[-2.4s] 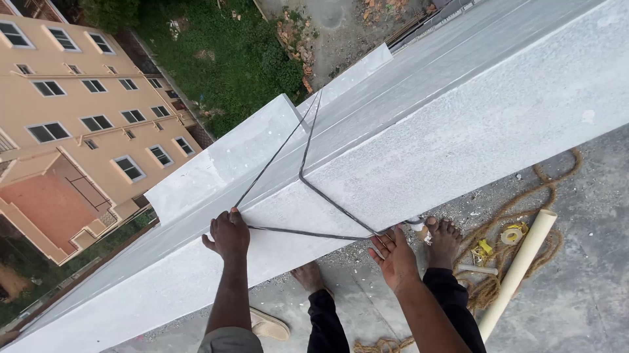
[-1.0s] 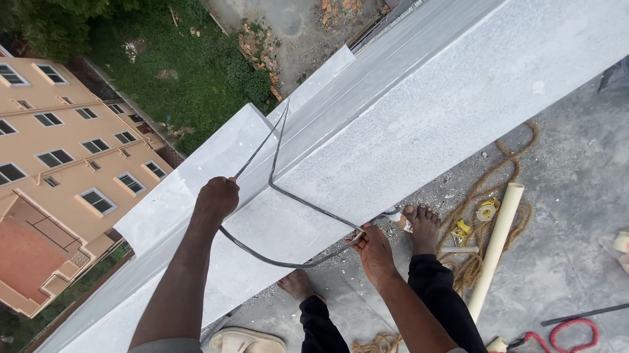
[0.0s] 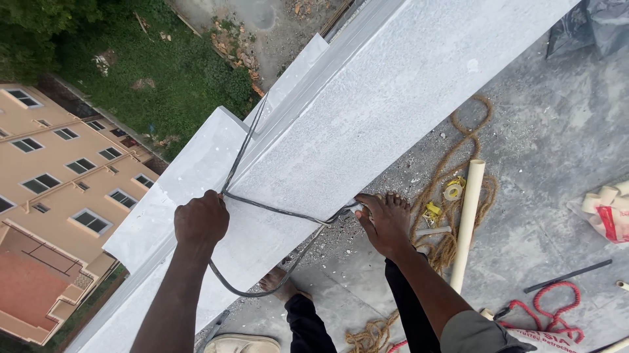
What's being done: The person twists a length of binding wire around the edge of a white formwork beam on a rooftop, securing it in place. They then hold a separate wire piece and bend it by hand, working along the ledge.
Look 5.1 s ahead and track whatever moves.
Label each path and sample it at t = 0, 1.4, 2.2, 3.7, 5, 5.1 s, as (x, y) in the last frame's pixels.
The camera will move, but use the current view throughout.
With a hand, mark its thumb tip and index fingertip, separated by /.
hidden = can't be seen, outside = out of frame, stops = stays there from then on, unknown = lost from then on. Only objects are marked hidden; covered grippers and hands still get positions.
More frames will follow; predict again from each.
doubled dark grey wire: (258, 204) (273, 200) (274, 195) (268, 204) (286, 237) (289, 237)
left hand: (221, 198)/(212, 206) (227, 175)/(241, 181) (238, 170)/(243, 182) (236, 184)/(225, 183) (278, 272)/(295, 265) (274, 268)/(291, 262)
right hand: (363, 203)/(370, 192) (312, 228)/(305, 240) (330, 220)/(319, 237) (298, 221)/(307, 205) (351, 220)/(354, 228) (352, 219)/(354, 227)

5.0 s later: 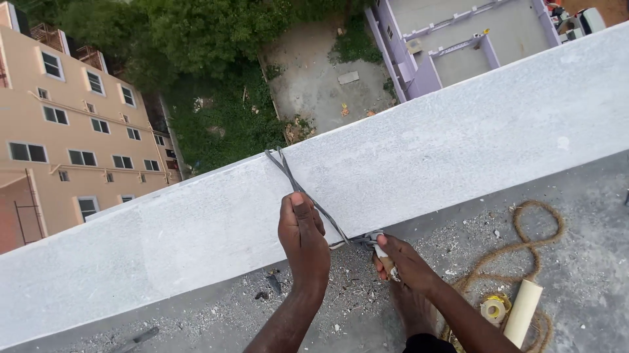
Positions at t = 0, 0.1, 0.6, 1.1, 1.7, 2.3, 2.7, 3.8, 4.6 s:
left hand: (295, 201)/(312, 215) (291, 199)/(308, 214) (326, 232)/(309, 246) (353, 227)/(336, 241) (348, 234)/(335, 242) (335, 236)/(336, 245) (364, 244)/(361, 243) (362, 239)/(352, 237) (346, 232)/(350, 240)
right hand: (381, 238)/(376, 259) (382, 239)/(377, 257) (377, 230)/(372, 239) (385, 235)/(381, 243) (389, 234)/(372, 262) (381, 233)/(371, 249) (378, 228)/(372, 233) (373, 247)/(381, 230) (375, 242)/(381, 234)

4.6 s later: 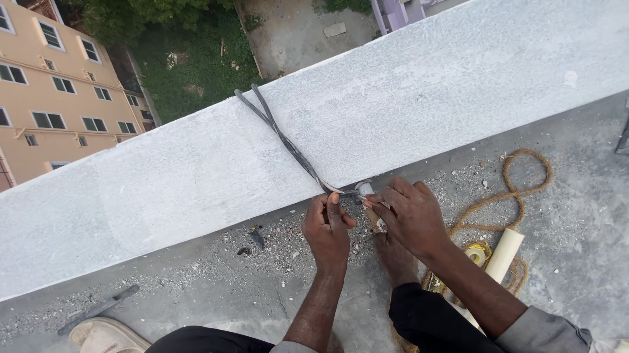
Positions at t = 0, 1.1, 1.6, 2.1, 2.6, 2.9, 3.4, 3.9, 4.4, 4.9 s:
doubled dark grey wire: (300, 159) (299, 152) (300, 155) (299, 159) (291, 163) (288, 163) (277, 145) (284, 152) (269, 183) (263, 184)
left hand: (339, 198)/(342, 206) (357, 198)/(353, 203) (344, 205)/(340, 207) (262, 99)/(261, 81) (256, 82)/(251, 99) (247, 66)/(231, 98) (224, 44)/(207, 80) (184, 49)/(199, 89) (275, 117)/(234, 142) (312, 198)/(264, 190)
right hand: (369, 208)/(376, 200) (375, 200)/(377, 196) (363, 211)/(376, 196) (360, 210)/(374, 199) (359, 213)/(371, 202) (357, 213)/(369, 204) (359, 208)/(369, 198) (364, 207)/(375, 198) (360, 201)/(371, 194) (368, 200)/(376, 196)

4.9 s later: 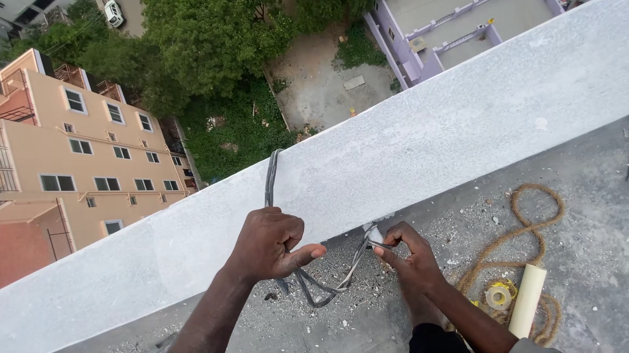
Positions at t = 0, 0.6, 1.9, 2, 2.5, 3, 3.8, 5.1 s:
doubled dark grey wire: (280, 245) (290, 248) (304, 245) (305, 244) (299, 243) (300, 240) (304, 235) (315, 230)
left hand: (321, 259)/(281, 253) (313, 233)/(289, 249) (343, 250)/(310, 259) (344, 247)/(311, 258) (339, 244)/(308, 256) (340, 246)/(308, 258) (338, 244)/(306, 255) (302, 202)/(295, 229)
right hand: (378, 253)/(385, 248) (392, 252)/(388, 243) (382, 265)/(393, 248) (384, 268)/(392, 254) (383, 295)/(395, 284) (369, 264)/(382, 230) (379, 266)/(387, 236) (394, 276)/(393, 251)

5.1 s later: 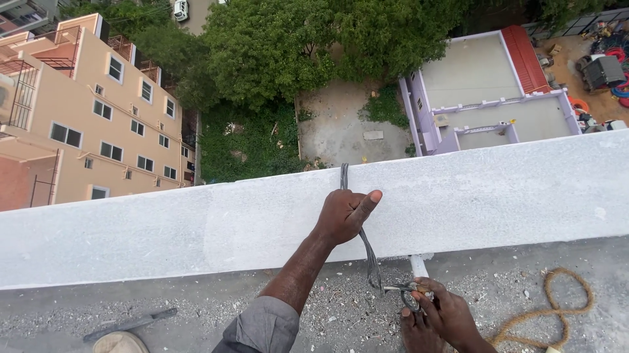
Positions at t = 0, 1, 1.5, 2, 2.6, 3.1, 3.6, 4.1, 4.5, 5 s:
doubled dark grey wire: (361, 231) (372, 225) (367, 234) (355, 216) (308, 171) (291, 151) (307, 182) (301, 177) (278, 141) (268, 127)
left hand: (376, 196)/(354, 221) (375, 176)/(356, 205) (381, 190)/(357, 220) (365, 219)/(378, 245) (303, 209)/(317, 222) (286, 190)/(304, 210) (264, 191)/(274, 218) (270, 176)/(274, 204) (275, 156)/(279, 178) (268, 157)/(278, 169)

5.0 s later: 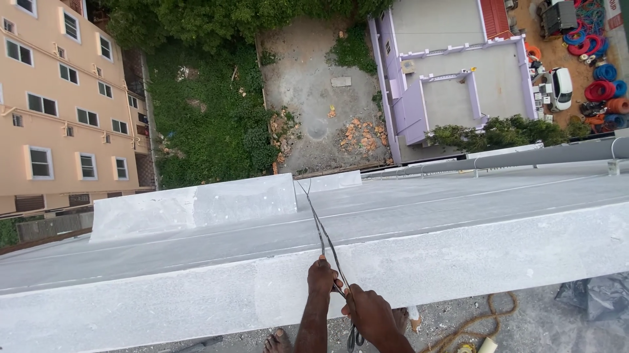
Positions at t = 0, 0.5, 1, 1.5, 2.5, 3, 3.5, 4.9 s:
doubled dark grey wire: (326, 243) (336, 237) (324, 250) (322, 250) (331, 226) (336, 188) (331, 177) (329, 140)
left hand: (322, 254)/(332, 264) (319, 256)/(329, 268) (319, 258)/(326, 271) (322, 266)/(332, 269) (304, 241)/(295, 238) (297, 227)/(294, 235) stops
right hand: (345, 291)/(345, 301) (373, 255)/(365, 263) (333, 301)/(343, 319) outside/(332, 352) (346, 246)/(341, 267) (333, 211)/(341, 225) (327, 209)/(333, 216) (323, 147)/(323, 164)

